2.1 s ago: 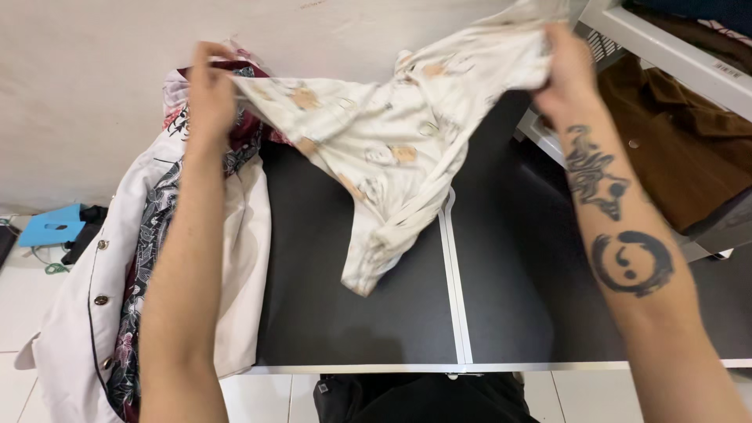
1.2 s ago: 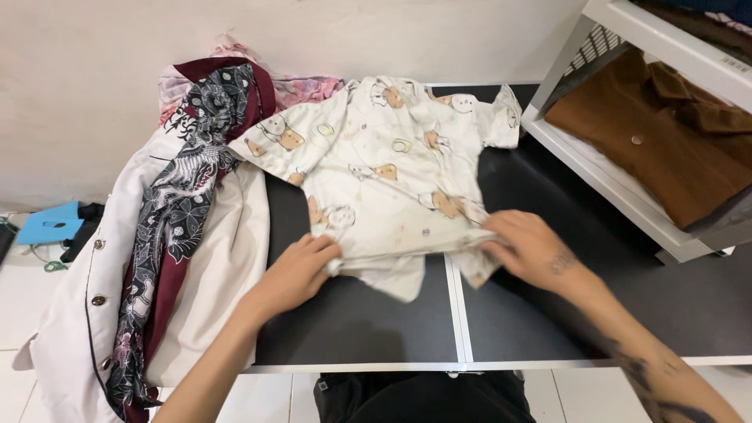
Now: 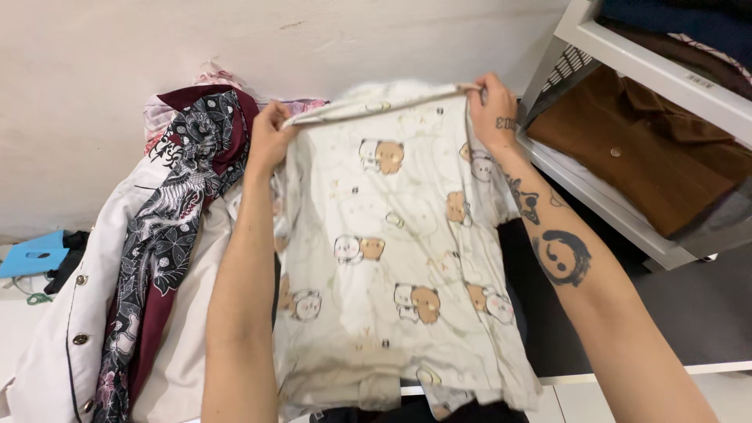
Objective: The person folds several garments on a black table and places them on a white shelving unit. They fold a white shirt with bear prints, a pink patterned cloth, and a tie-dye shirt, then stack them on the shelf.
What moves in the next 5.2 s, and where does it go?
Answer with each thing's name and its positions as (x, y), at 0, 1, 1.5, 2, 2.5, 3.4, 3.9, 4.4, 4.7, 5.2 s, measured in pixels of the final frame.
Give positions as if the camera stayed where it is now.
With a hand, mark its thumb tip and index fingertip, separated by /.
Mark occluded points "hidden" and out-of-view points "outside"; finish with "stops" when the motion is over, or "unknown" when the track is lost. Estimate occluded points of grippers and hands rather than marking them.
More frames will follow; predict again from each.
white shirt with bear prints: (394, 241) (398, 264) (395, 249) (402, 250) (406, 255) (419, 256) (448, 264) (404, 253) stops
left hand: (303, 129)/(296, 122) (357, 235)/(353, 197) (529, 190)/(525, 165) (561, 213)/(548, 187) (483, 123)/(479, 116) (440, 98)/(450, 87) (529, 89)/(524, 59) (405, 153)/(396, 125) (397, 164)/(388, 130) (389, 170)/(374, 139)
right hand: (471, 87)/(474, 87) (516, 201)/(524, 180) (493, 309)/(519, 308) (521, 315)/(528, 284) (552, 326)/(552, 320) (534, 312)/(515, 310) (618, 314)/(596, 300) (466, 369)/(462, 329) (469, 363)/(463, 339) (434, 184)/(451, 149)

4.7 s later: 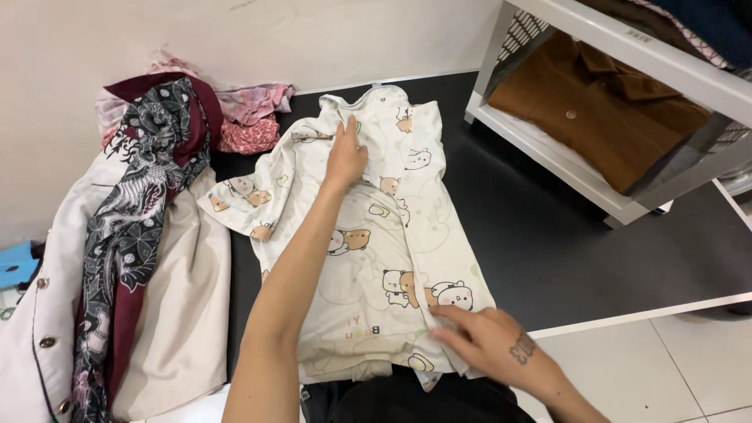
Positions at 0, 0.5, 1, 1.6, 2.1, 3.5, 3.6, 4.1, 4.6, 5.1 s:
white shirt with bear prints: (370, 235) (372, 236) (372, 234) (378, 239) (355, 242) (348, 244) (351, 243) (367, 237) (394, 240) (402, 236)
left hand: (362, 151)/(349, 118) (354, 157)/(336, 128) (364, 143)/(357, 105) (412, 189)/(423, 170) (291, 302)/(261, 301) (293, 359)/(287, 358) (297, 360)/(290, 356) (331, 369)/(323, 359) (401, 367)/(396, 350) (365, 190)/(355, 170)
right hand: (439, 334)/(434, 312) (396, 167)/(411, 130) (404, 126)/(409, 104) (423, 108)/(429, 95) (247, 215)/(250, 180) (200, 136)/(199, 133) (211, 135)/(207, 132) (231, 123)/(244, 127) (396, 116)/(389, 100) (394, 122)/(394, 111)

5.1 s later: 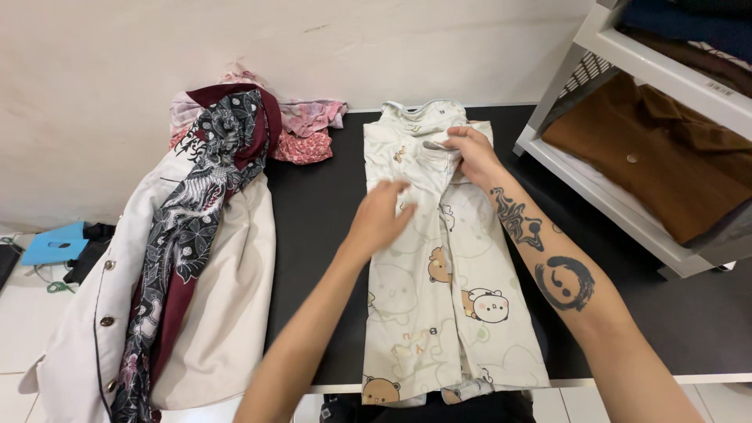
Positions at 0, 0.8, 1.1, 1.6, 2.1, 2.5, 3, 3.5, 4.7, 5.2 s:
white shirt with bear prints: (444, 253) (446, 251) (445, 250) (443, 250) (444, 250) (441, 250) (440, 252) (440, 251) (436, 207) (438, 210)
left hand: (416, 203)/(408, 183) (434, 190)/(453, 174) (433, 195)/(456, 185) (434, 197)/(447, 171) (443, 204)/(436, 167) (444, 259)/(426, 213) (400, 395)/(431, 335) (394, 376)/(431, 353) (399, 302)/(419, 271) (394, 306)/(426, 276)
right hand: (446, 140)/(447, 129) (464, 155)/(468, 166) (464, 153)/(467, 174) (471, 139)/(487, 114) (462, 136)/(473, 112) (469, 202)/(470, 177) (488, 404)/(468, 327) (491, 395)/(465, 351) (476, 304)/(463, 273) (493, 305)/(472, 274)

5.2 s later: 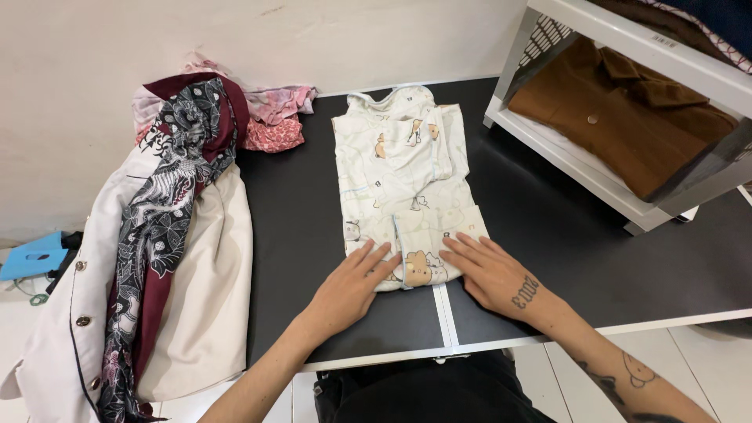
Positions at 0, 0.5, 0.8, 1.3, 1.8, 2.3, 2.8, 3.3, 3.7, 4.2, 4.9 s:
white shirt with bear prints: (405, 188) (408, 227) (412, 208) (405, 183) (399, 176) (399, 185) (405, 188) (405, 186) (405, 185) (407, 186) (437, 162)
left hand: (370, 287)/(398, 254) (364, 334)/(386, 312) (353, 187)/(351, 180) (341, 149)/(337, 137) (392, 170)/(387, 148) (401, 188)/(374, 157) (373, 179)/(341, 152) (374, 182)/(340, 157) (374, 182)/(342, 158) (375, 182)/(342, 157) (302, 158)/(279, 151)
right hand: (466, 277)/(443, 249) (491, 306)/(467, 295) (464, 166)/(451, 144) (440, 123)/(439, 119) (402, 184)/(397, 158) (404, 197)/(415, 157) (445, 168)/(478, 147) (452, 172)/(468, 174) (452, 170)/(461, 177) (449, 166)/(441, 170) (385, 116)/(402, 110)

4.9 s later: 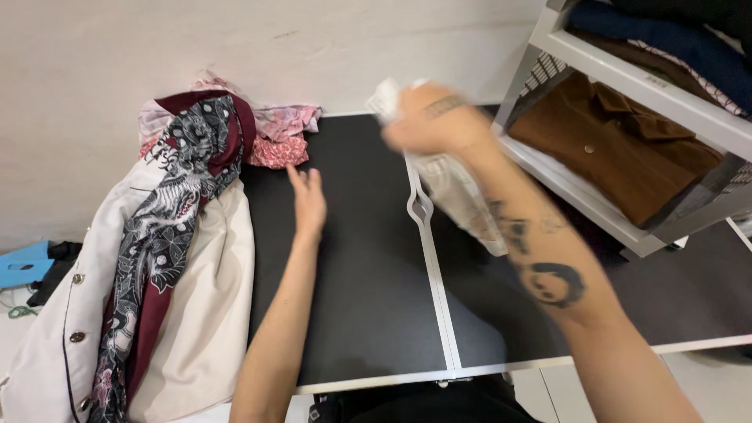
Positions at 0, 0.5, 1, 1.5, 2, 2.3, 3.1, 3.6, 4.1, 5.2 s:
white shirt with bear prints: (449, 182) (399, 223) (403, 224) (404, 220) (398, 224) (400, 223) (398, 222) (395, 219) (400, 221) (421, 221)
left hand: (312, 171)/(290, 163) (329, 184)/(321, 175) (340, 191)/(337, 180) (350, 165)/(349, 153) (336, 177)/(335, 165) (334, 176)/(325, 162) (387, 242)/(386, 210) (391, 289)/(394, 244) (344, 229)/(321, 223) (360, 195)/(366, 189)
right hand: (402, 136)/(417, 131) (434, 178)/(440, 177) (446, 189)/(448, 186) (435, 163)/(435, 150) (431, 166)/(431, 153) (436, 160)/(438, 151) (426, 229)/(423, 205) (420, 288)/(408, 231) (450, 214)/(470, 211) (488, 202)/(466, 207)

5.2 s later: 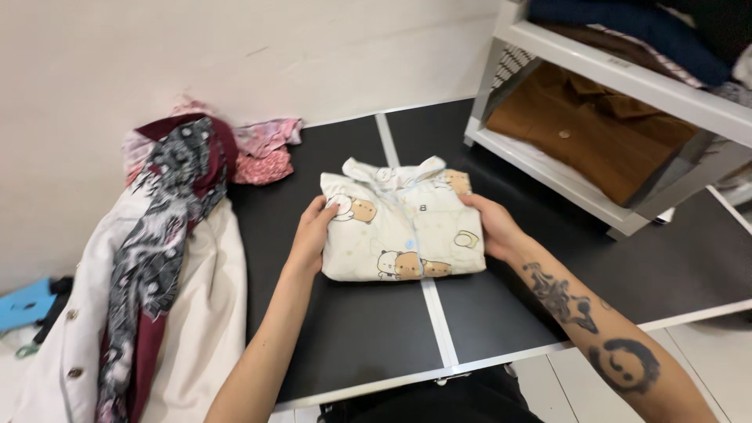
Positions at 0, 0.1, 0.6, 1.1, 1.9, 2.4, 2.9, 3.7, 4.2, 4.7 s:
white shirt with bear prints: (402, 223) (428, 208) (595, 143) (592, 118) (592, 116) (599, 120) (597, 104) (572, 117) (581, 107) (597, 104)
left hand: (338, 205)/(344, 198) (362, 187)/(368, 176) (533, 86)/(531, 73) (543, 44)/(542, 33) (553, 68)/(550, 62) (570, 84)/(567, 71) (607, 118)/(621, 94) (599, 143)/(595, 96) (575, 156)/(602, 96) (563, 147)/(609, 99)
right hand: (464, 197)/(445, 204) (502, 192)/(480, 192) (701, 142)/(678, 133) (713, 103)/(690, 94) (661, 122)/(694, 106) (666, 118)/(698, 107) (616, 126)/(625, 106) (585, 81)/(591, 79) (588, 74)/(603, 61) (619, 163)/(618, 105)

